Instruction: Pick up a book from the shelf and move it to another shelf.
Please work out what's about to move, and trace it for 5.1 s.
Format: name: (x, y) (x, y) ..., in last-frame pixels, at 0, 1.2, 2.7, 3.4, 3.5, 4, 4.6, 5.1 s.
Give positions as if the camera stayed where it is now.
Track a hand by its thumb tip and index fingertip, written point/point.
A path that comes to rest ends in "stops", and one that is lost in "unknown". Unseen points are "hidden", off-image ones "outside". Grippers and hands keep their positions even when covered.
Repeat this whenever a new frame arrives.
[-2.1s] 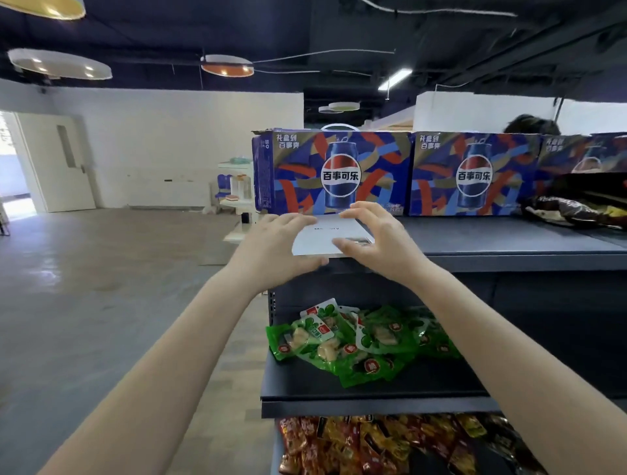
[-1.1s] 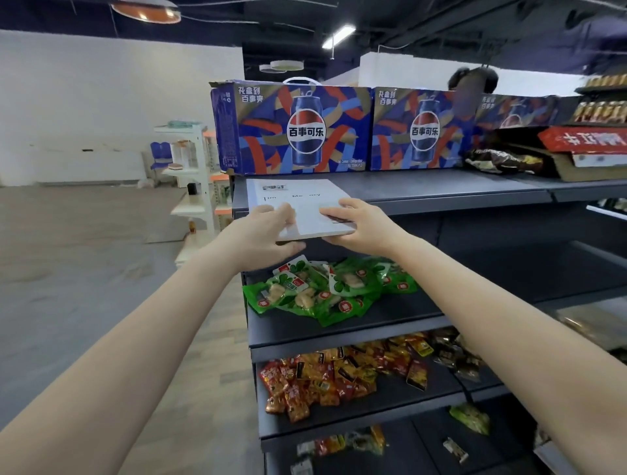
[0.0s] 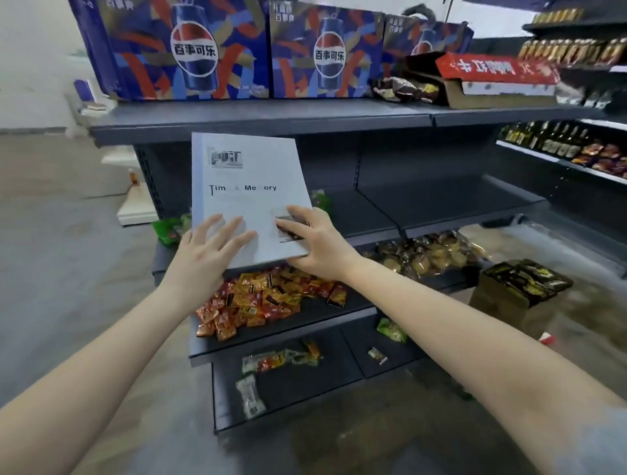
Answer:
white notebook with blue spine: (250, 198) outside hidden hidden hidden hidden hidden hidden
left hand: (200, 269)/(242, 234) outside unknown
right hand: (286, 260)/(281, 223) outside/(53, 461) unknown

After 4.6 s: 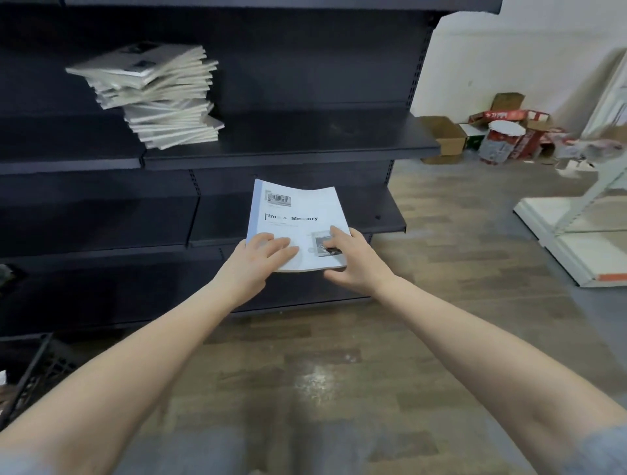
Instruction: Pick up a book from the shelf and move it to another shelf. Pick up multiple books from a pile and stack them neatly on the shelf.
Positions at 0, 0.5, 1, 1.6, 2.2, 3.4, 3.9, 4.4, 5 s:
white notebook with blue spine: (298, 226) (322, 170) (321, 154) (385, 137) (389, 130) (388, 122) stops
left hand: (241, 274)/(287, 251) (273, 202)/(310, 185) (283, 170)/(312, 159) (379, 157)/(383, 144) (396, 145)/(390, 136) (393, 137)/(389, 129) (331, 120)/(328, 111) (222, 85)/(219, 78) (149, 79)/(130, 71)
right hand: (328, 271)/(328, 250) (340, 203)/(343, 186) (333, 176)/(338, 165) (409, 151)/(406, 144) (416, 147)/(410, 137) (409, 136)/(408, 132) (356, 119)/(347, 106) (239, 88)/(231, 74) (152, 84)/(142, 61)

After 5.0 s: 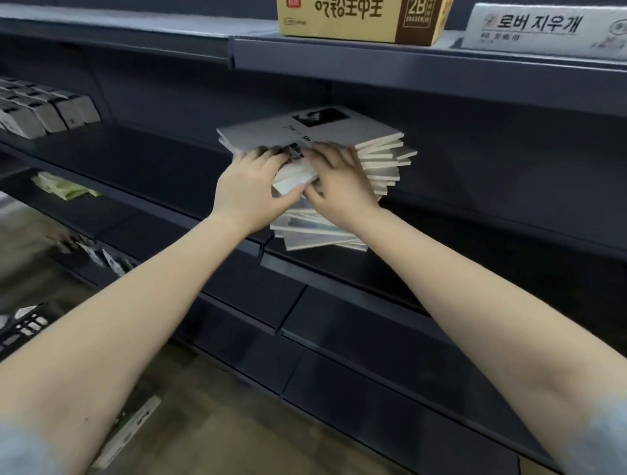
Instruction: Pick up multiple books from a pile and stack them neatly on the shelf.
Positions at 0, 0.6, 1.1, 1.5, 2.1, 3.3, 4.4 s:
white notebook with two separate dark photos: (309, 135) (331, 147) (357, 154) (467, 186) outside outside outside
left hand: (301, 180)/(284, 158) (294, 187)/(310, 153) (363, 204)/(367, 185) (410, 224)/(447, 214) (606, 337)/outside outside outside
right hand: (304, 181)/(306, 145) (380, 175)/(361, 154) (417, 202)/(397, 169) (517, 237)/(498, 221) outside outside outside

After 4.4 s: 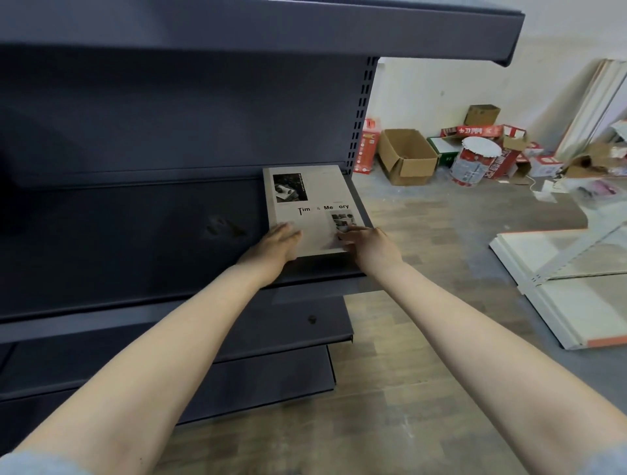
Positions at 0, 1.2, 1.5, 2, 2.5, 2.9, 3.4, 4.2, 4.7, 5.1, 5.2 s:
white notebook with two separate dark photos: (312, 209) (258, 194) (258, 194) (258, 194) (258, 194) (258, 194) (258, 194) (258, 194) (258, 194) hidden hidden
white notebook with photo collage: outside outside outside outside outside outside (43, 173) (308, 240) (312, 224) (311, 215) (312, 212)
left hand: (284, 252)/(298, 225) outside outside outside outside outside outside/(39, 210) (274, 279)/(298, 252) (306, 272)/(304, 241) (309, 258)/(301, 230) (310, 256)/(301, 228)
right hand: (349, 243)/(336, 233) outside outside outside outside outside (161, 225)/(99, 196) (328, 302)/(332, 265) (357, 274)/(343, 248) (364, 262)/(341, 233) (365, 260)/(342, 231)

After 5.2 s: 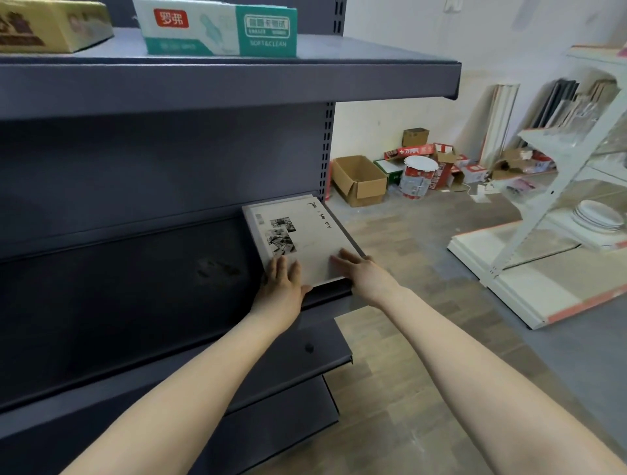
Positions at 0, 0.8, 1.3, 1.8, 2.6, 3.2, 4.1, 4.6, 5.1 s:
white notebook with photo collage: (301, 240) (295, 233) (271, 233) stops
white notebook with large landscape photo: outside outside outside outside outside outside outside (81, 242) (269, 257)
left hand: (307, 282)/(293, 257) (301, 273)/(291, 249) (220, 296)/(215, 259) outside outside outside outside outside/(43, 270) (213, 302)/(262, 269)
right hand: (358, 276)/(330, 254) (341, 258)/(322, 246) (255, 263)/(237, 239) outside outside outside outside (157, 286)/(99, 265) (317, 298)/(286, 273)

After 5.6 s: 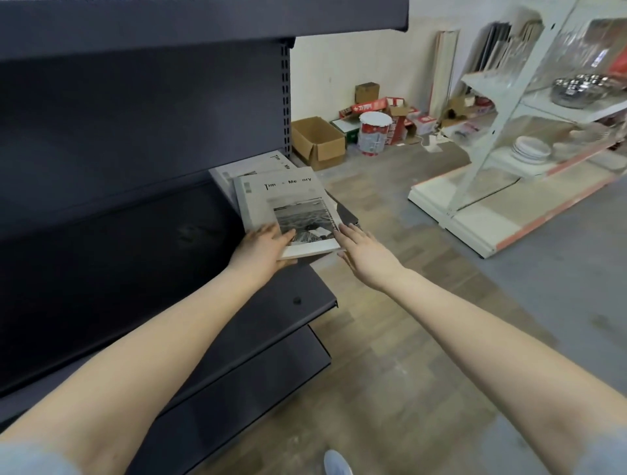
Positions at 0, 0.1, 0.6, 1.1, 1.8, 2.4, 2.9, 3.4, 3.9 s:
white notebook with large landscape photo: (287, 211) (287, 209) (283, 201) (273, 193) (275, 194) (274, 193) (277, 184) stops
left hand: (295, 257)/(293, 223) (297, 254)/(292, 221) (302, 238)/(289, 212) (296, 224)/(279, 200) (292, 220)/(279, 199) (289, 222)/(279, 193) (210, 256)/(182, 219) outside outside
right hand: (341, 250)/(336, 228) (350, 248)/(336, 222) (328, 234)/(333, 213) (323, 211)/(321, 196) (321, 214)/(320, 198) (320, 207)/(317, 195) (268, 230)/(258, 207) (57, 288)/(29, 264) outside

